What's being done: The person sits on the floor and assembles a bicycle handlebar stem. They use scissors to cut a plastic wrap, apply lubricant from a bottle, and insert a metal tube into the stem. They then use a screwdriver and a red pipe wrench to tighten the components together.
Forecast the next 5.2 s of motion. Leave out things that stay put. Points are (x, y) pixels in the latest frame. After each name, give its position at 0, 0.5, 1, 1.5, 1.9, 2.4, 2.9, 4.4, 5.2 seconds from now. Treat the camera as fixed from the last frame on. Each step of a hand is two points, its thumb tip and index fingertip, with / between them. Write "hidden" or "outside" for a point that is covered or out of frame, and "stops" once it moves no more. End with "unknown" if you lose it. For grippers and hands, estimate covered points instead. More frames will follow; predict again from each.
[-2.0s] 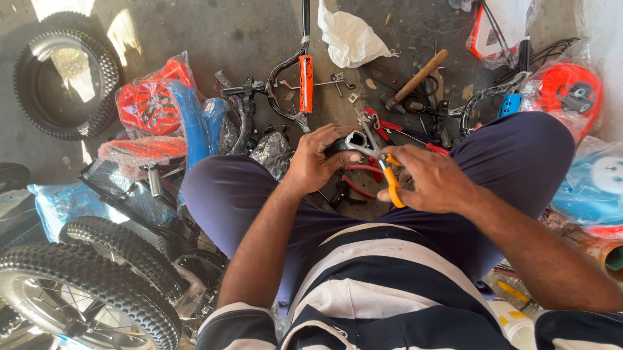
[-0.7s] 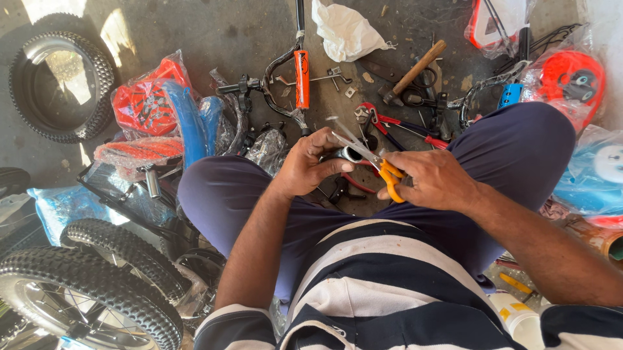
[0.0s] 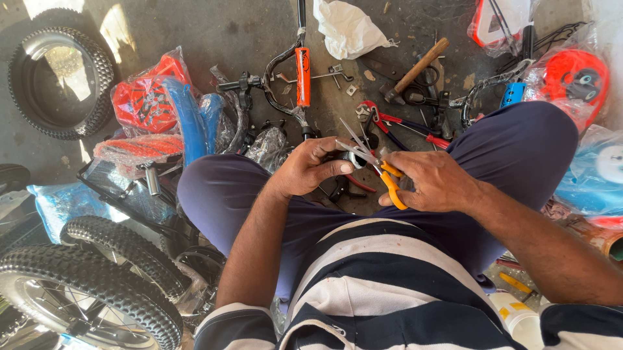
orange-handled scissors: (378, 163) (387, 159) (379, 161) (380, 161) (377, 161) (376, 162) (379, 151) (349, 155) (349, 155)
grey and black handlebar grip: (347, 157) (344, 150) (344, 146) (342, 146) (344, 146) (344, 145) (341, 143) (379, 83) (424, 90)
black handlebar with orange pad: (303, 77) (303, 77) (303, 77) (303, 77) (303, 77) (303, 77) (303, 77) (299, 72) (241, 34)
left hand: (351, 167)/(361, 152) (346, 161)/(354, 143) (353, 161)/(351, 139) (354, 158)/(348, 140) (356, 158)/(351, 142) (355, 154)/(348, 133) (357, 151)/(345, 130) (322, 92)/(287, 77) (312, 73)/(279, 58)
right hand: (381, 206)/(387, 165) (388, 200)/(397, 154) (383, 195)/(394, 152) (383, 192)/(392, 153) (380, 194)/(390, 156) (374, 194)/(389, 157) (380, 176)/(388, 149) (372, 102)/(382, 81) (393, 107)/(395, 104)

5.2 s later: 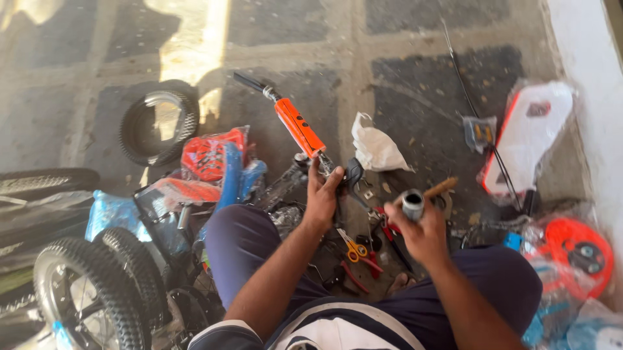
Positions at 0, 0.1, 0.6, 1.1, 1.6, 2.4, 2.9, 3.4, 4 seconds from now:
grey and black handlebar grip: (413, 205) (399, 215) (428, 190) (413, 183) (384, 205) (382, 211) (393, 218) (386, 220) (387, 224)
black handlebar with orange pad: (302, 131) (294, 135) (320, 180) (316, 184) (317, 191) (309, 198) stops
left hand: (339, 170)/(321, 154) (337, 166)/(322, 150) (358, 192)/(360, 182) (308, 179)/(308, 162) (336, 223)/(357, 187) (345, 229)/(359, 191) (349, 230)/(363, 196) stops
right hand: (387, 208)/(391, 209) (379, 216)/(377, 211) (397, 192)/(401, 183) (390, 185)/(393, 180) (363, 217)/(371, 192) (364, 222)/(374, 196) (373, 233)/(385, 210) (368, 239)/(378, 205) (374, 236)/(396, 221)

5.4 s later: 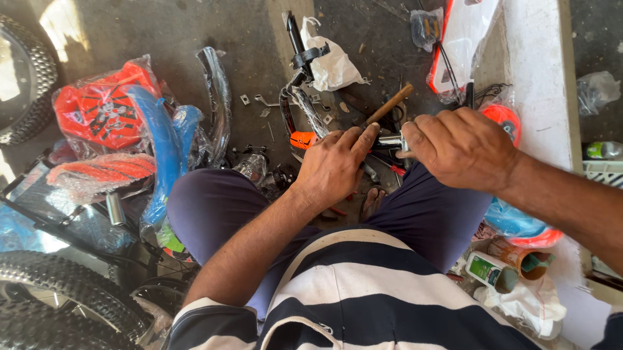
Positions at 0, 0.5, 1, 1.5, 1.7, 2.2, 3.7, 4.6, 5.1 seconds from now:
grey and black handlebar grip: (407, 143) (396, 139) (414, 138) (406, 142) (398, 140) (388, 143) (400, 131) (286, 150) (300, 154)
black handlebar with orange pad: (305, 141) (304, 139) (306, 144) (310, 141) (310, 138) (323, 134) (238, 139) stops
green lubricant bottle: (604, 150) (604, 150) (604, 150) (604, 150) (604, 150) (604, 150) (604, 150) (577, 112) (559, 87)
left hand: (356, 164)/(372, 121) (348, 161)/(367, 115) (348, 159)/(363, 115) (346, 164)/(367, 120) (344, 161)/(366, 117) (346, 159)/(373, 122) (398, 142)/(395, 129) (302, 159)/(293, 150) (330, 164)/(308, 147)
right hand: (404, 150)/(413, 121) (406, 137)/(410, 123) (446, 126)/(402, 120) (398, 159)/(406, 135) (404, 147)/(413, 137) (394, 150)/(402, 141) (408, 156)/(439, 115) unknown

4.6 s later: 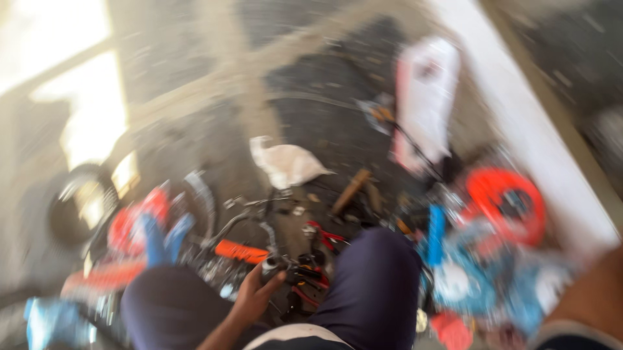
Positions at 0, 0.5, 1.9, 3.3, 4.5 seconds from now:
grey and black handlebar grip: (272, 266) (261, 273) (250, 271) (255, 269) (259, 268)
green lubricant bottle: (561, 207) (505, 184) (238, 296) (170, 324) (201, 312)
left hand: (282, 275)/(283, 265) (282, 283)/(274, 266) (257, 281)/(243, 252) (255, 276)/(245, 253) (255, 273)/(248, 250)

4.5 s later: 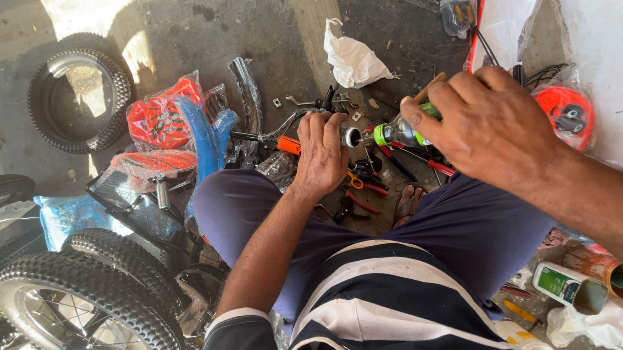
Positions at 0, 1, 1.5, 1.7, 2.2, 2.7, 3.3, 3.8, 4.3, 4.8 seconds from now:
grey and black handlebar grip: (349, 137) (307, 145) (297, 140) (301, 141) (361, 130) (416, 108) (469, 101) (420, 184) (413, 195) (417, 215)
black handlebar with orange pad: (291, 146) (291, 146) (291, 146) (291, 146) (291, 146) (291, 146) (288, 149) (290, 295) outside (243, 297)
green lubricant bottle: (411, 130) (541, 213) (564, 257) (552, 246) hidden hidden (562, 274) stops
left hand: (337, 146)/(343, 114) (322, 145)/(315, 131) (315, 142)/(296, 133) (322, 140)/(301, 131) (369, 136)/(360, 118) (351, 158)/(346, 132) (345, 160)/(341, 150) (356, 232)/(328, 202) (353, 258)/(354, 222) (357, 253)/(340, 239)
right hand: (435, 116)/(413, 97) (511, 206)/(545, 208) (546, 239)/(592, 268) (540, 229)/(578, 256) (568, 187)/(565, 188) (404, 120)/(413, 91) (466, 96)/(455, 85) (407, 203)/(410, 166) (405, 206)/(402, 172) (397, 223)/(407, 190)

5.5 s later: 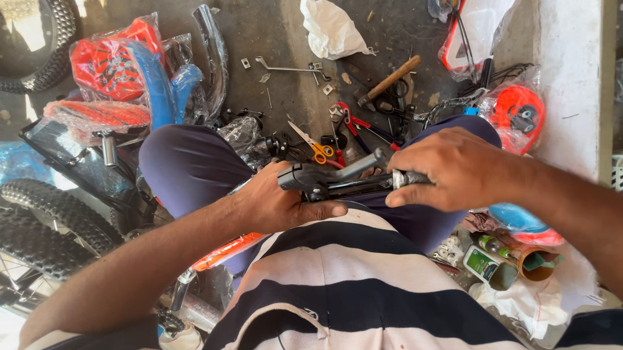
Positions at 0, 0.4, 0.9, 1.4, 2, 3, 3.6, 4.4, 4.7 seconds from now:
grey and black handlebar grip: (411, 178) (408, 177) (398, 181) (389, 173) (389, 176) (365, 180) (361, 176) (389, 173) (380, 181)
black handlebar with orange pad: (232, 248) (230, 248) (227, 247) (224, 247) (220, 247) (216, 245) (214, 242) (239, 240) (239, 239)
left hand: (342, 216)/(335, 193) (342, 215)/(332, 196) (340, 215)/(334, 192) (336, 214)/(335, 187) (331, 223)/(326, 193) (326, 222)/(324, 190) (324, 221)/(325, 189) (349, 208)/(345, 181) (351, 210)/(348, 181)
right hand: (391, 206)/(404, 174) (395, 200)/(407, 161) (397, 178)/(403, 156) (392, 188)/(385, 156) (383, 190)/(379, 157) (374, 177)/(364, 161) (375, 156)/(375, 141) (396, 162)/(406, 146) (364, 204)/(367, 170)

